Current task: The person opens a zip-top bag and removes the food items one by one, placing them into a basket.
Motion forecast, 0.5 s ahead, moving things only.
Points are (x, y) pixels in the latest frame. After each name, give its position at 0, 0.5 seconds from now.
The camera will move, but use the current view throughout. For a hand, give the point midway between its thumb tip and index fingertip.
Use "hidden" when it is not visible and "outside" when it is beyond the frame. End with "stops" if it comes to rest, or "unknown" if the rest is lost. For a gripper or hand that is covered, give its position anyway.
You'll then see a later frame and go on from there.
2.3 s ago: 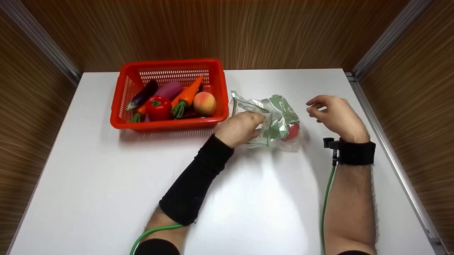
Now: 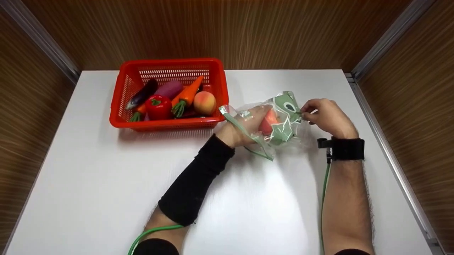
clear zip-top bag with green print: (272, 126) (276, 113)
red apple: (269, 121) (255, 104)
left hand: (275, 119) (260, 106)
right hand: (304, 114) (313, 112)

